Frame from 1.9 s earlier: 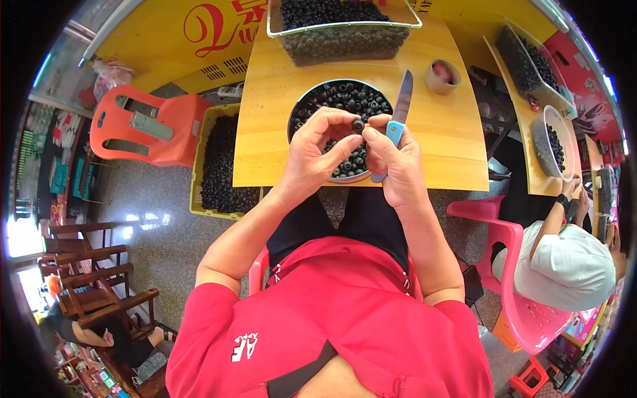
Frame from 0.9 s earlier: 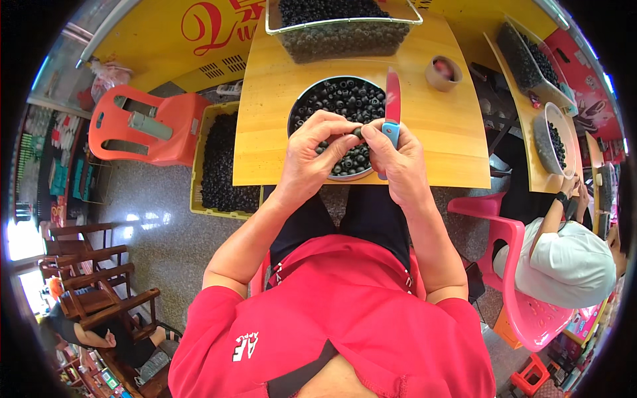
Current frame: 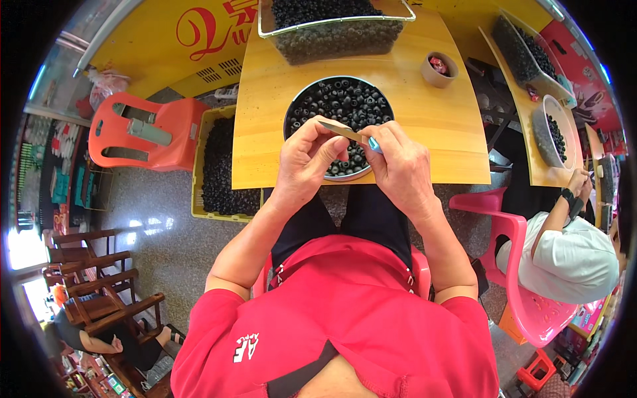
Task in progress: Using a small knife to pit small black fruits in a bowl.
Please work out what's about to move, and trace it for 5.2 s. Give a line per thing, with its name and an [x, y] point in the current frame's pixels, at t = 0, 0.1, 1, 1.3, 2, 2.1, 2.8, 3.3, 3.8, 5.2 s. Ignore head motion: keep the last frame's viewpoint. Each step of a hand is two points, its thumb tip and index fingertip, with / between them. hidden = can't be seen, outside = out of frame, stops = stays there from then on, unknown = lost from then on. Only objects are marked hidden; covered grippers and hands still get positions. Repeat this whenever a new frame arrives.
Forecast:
small knife with blue handle: [358, 137] [363, 126] [378, 121] [389, 124] [392, 128] [392, 127] [384, 106] [382, 103] [378, 105] [353, 131]
small black fruit: [347, 143] [346, 144] [277, 129] [206, 153] hidden hidden hidden hidden hidden hidden
left hand: [341, 140]/[344, 135] [339, 147]/[343, 142] [274, 138]/[275, 126] [208, 158]/[204, 151] [337, 156]/[339, 147] [341, 164]/[343, 155] [347, 123]/[350, 110] [349, 127]/[352, 117] [346, 133]/[350, 125] [336, 133]/[336, 124]
right hand: [368, 144]/[369, 135] [373, 139]/[374, 132] [366, 134]/[360, 142] [378, 134]/[373, 140] [379, 136]/[375, 142] [380, 138]/[376, 143] [363, 113]/[358, 116] [359, 114]/[357, 117] [361, 117]/[359, 121] [363, 137]/[365, 129]

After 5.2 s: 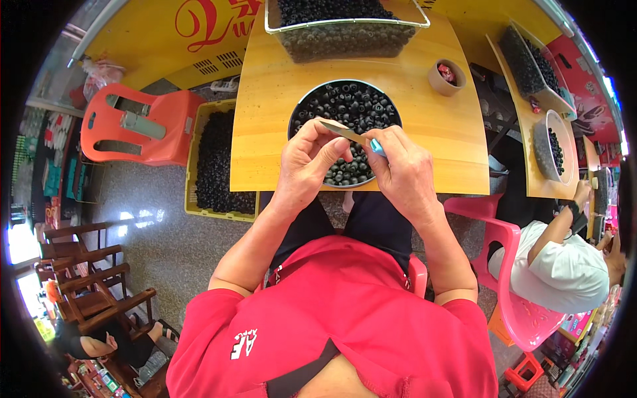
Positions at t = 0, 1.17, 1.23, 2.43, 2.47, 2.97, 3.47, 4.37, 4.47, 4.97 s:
small knife with blue handle: [360, 139] [377, 123] [376, 126] [378, 126] [378, 126] [370, 129] [357, 145] [360, 133] [377, 125] [395, 130]
small black fruit: hidden [345, 143] [344, 141] [343, 142] [343, 142] [344, 140] [348, 136] [315, 142] [267, 124] hidden
left hand: [343, 141]/[343, 132] [337, 149]/[344, 137] [337, 148]/[343, 136] [334, 148]/[340, 135] [335, 149]/[341, 136] [339, 150]/[344, 137] [340, 148]/[345, 139] [305, 149]/[312, 135] [262, 134]/[264, 122] [261, 135]/[261, 124]
right hand: [370, 147]/[373, 139] [360, 138]/[356, 143] [360, 141]/[360, 142] [355, 142]/[351, 144] [356, 141]/[352, 143] [360, 145]/[362, 143] [367, 154]/[367, 144] [374, 144]/[373, 136] [383, 137]/[385, 132] [395, 139]/[396, 135]

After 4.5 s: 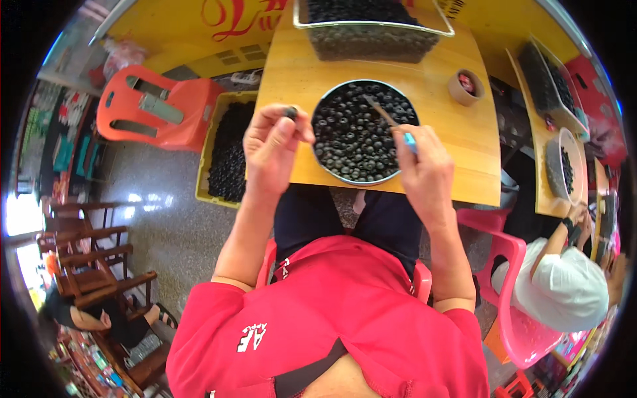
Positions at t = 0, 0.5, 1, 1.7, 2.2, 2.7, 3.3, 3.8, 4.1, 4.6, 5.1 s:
small knife with blue handle: [396, 125] [413, 132] [417, 135] [417, 130] [415, 124] [384, 145] [388, 133] [400, 128] [389, 135] [382, 144] [377, 148]
small black fruit: hidden hidden hidden [379, 133] [380, 139] [379, 135] [379, 157] [374, 139] stops
left hand: [285, 123]/[288, 112] [282, 126]/[283, 115] [373, 160]/[374, 150] [373, 140]/[373, 125] [375, 145]/[382, 135] [372, 143]/[376, 134] [371, 155]/[376, 147] [370, 148]/[377, 134] [365, 143]/[372, 134] stops
right hand: [401, 138]/[403, 132] [412, 141]/[413, 137] [412, 144]/[411, 142] [392, 139]/[390, 134] [392, 134]/[390, 136] [391, 149]/[395, 143] [396, 144]/[400, 140] [384, 140]/[382, 144] [386, 143]/[390, 142] [392, 149]/[395, 142] [387, 153]/[391, 145]

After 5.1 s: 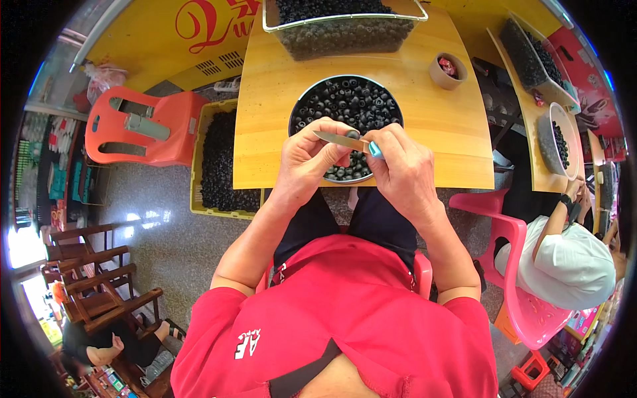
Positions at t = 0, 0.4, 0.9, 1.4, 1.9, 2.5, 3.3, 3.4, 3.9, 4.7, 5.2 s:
small knife with blue handle: [359, 145] [363, 145] [386, 129] [390, 123] [405, 132] [401, 124] [394, 120] [383, 122] [364, 136] [382, 121] [413, 117]
small black fruit: [353, 134] [355, 135] [276, 126] hidden hidden hidden hidden hidden hidden hidden hidden
small black fruit: hidden hidden hidden hidden hidden [364, 128] [360, 132] [355, 128] [356, 128] [348, 141] [205, 145]
left hand: [346, 144]/[349, 134] [349, 145]/[352, 134] [272, 137]/[271, 126] [263, 139]/[263, 130] [373, 152]/[373, 141] [354, 132]/[358, 120] [353, 140]/[359, 128] [349, 138]/[353, 126] [349, 137]/[353, 128] [342, 147]/[347, 133] [208, 150]/[205, 145]
right hand: [370, 149]/[374, 140] [374, 148]/[376, 139] [388, 137]/[391, 134] [389, 132]/[395, 131] [401, 137]/[405, 136] [376, 133]/[375, 127] [373, 131]/[369, 131] [374, 133]/[375, 128] [371, 142]/[374, 134] [361, 133]/[355, 138] [395, 122]/[389, 125]

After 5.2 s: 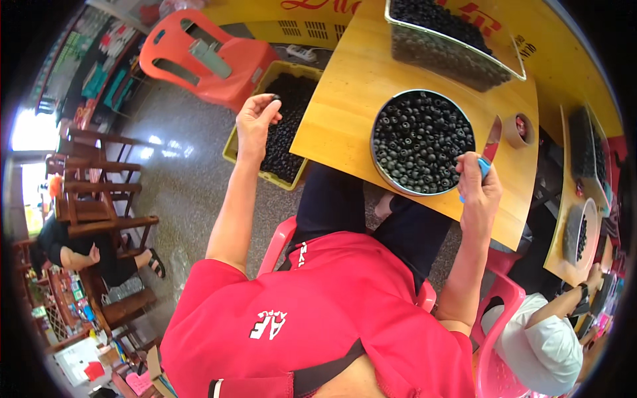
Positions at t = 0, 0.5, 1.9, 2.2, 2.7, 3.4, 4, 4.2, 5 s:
small knife with blue handle: [486, 159] [489, 162] [474, 157] [470, 159] [471, 159] [467, 155] [463, 151] [471, 156] [488, 166]
small black fruit: hidden hidden [443, 151] [442, 149] [442, 155] [437, 147] [433, 152] [437, 154] [280, 95]
left hand: [277, 103]/[275, 97] [311, 97]/[313, 85] [437, 155]/[445, 141] [438, 158]/[445, 145] [434, 162]/[441, 150] [430, 154]/[434, 146] [426, 156]/[434, 147] [428, 159]/[439, 149] [280, 100]/[278, 94]
right hand: [470, 157]/[462, 157] [476, 158]/[466, 158] [453, 157]/[448, 154] stops

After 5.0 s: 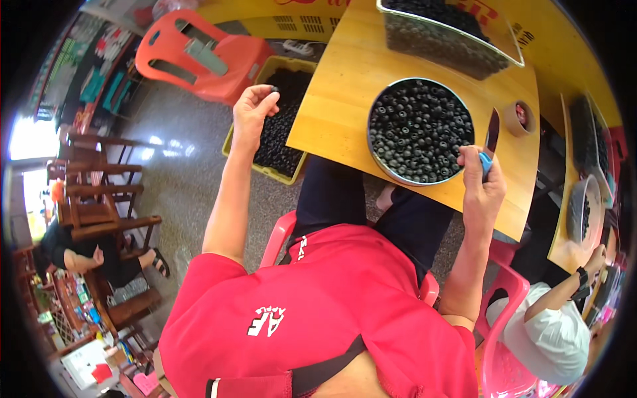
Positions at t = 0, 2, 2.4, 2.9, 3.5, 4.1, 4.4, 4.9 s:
small knife with blue handle: [488, 153] [467, 146] [468, 144] [449, 142] [443, 137] [460, 143] [484, 154] [484, 153]
small black fruit: hidden [436, 138] [434, 140] [431, 139] [432, 156] [427, 147] [317, 90] hidden
left hand: [274, 95]/[272, 89] [429, 142]/[436, 130] [427, 145]/[436, 136] [426, 143]/[431, 137] [425, 156]/[431, 149] [416, 151]/[427, 141] [315, 100]/[313, 89] [245, 128]/[241, 125]
right hand: [470, 150]/[462, 148] [443, 147]/[441, 142] [445, 145]/[441, 146] [445, 149]/[448, 146] [447, 149]/[450, 143] [444, 143]/[432, 148] [466, 150]/[454, 151] [471, 149]/[459, 149]

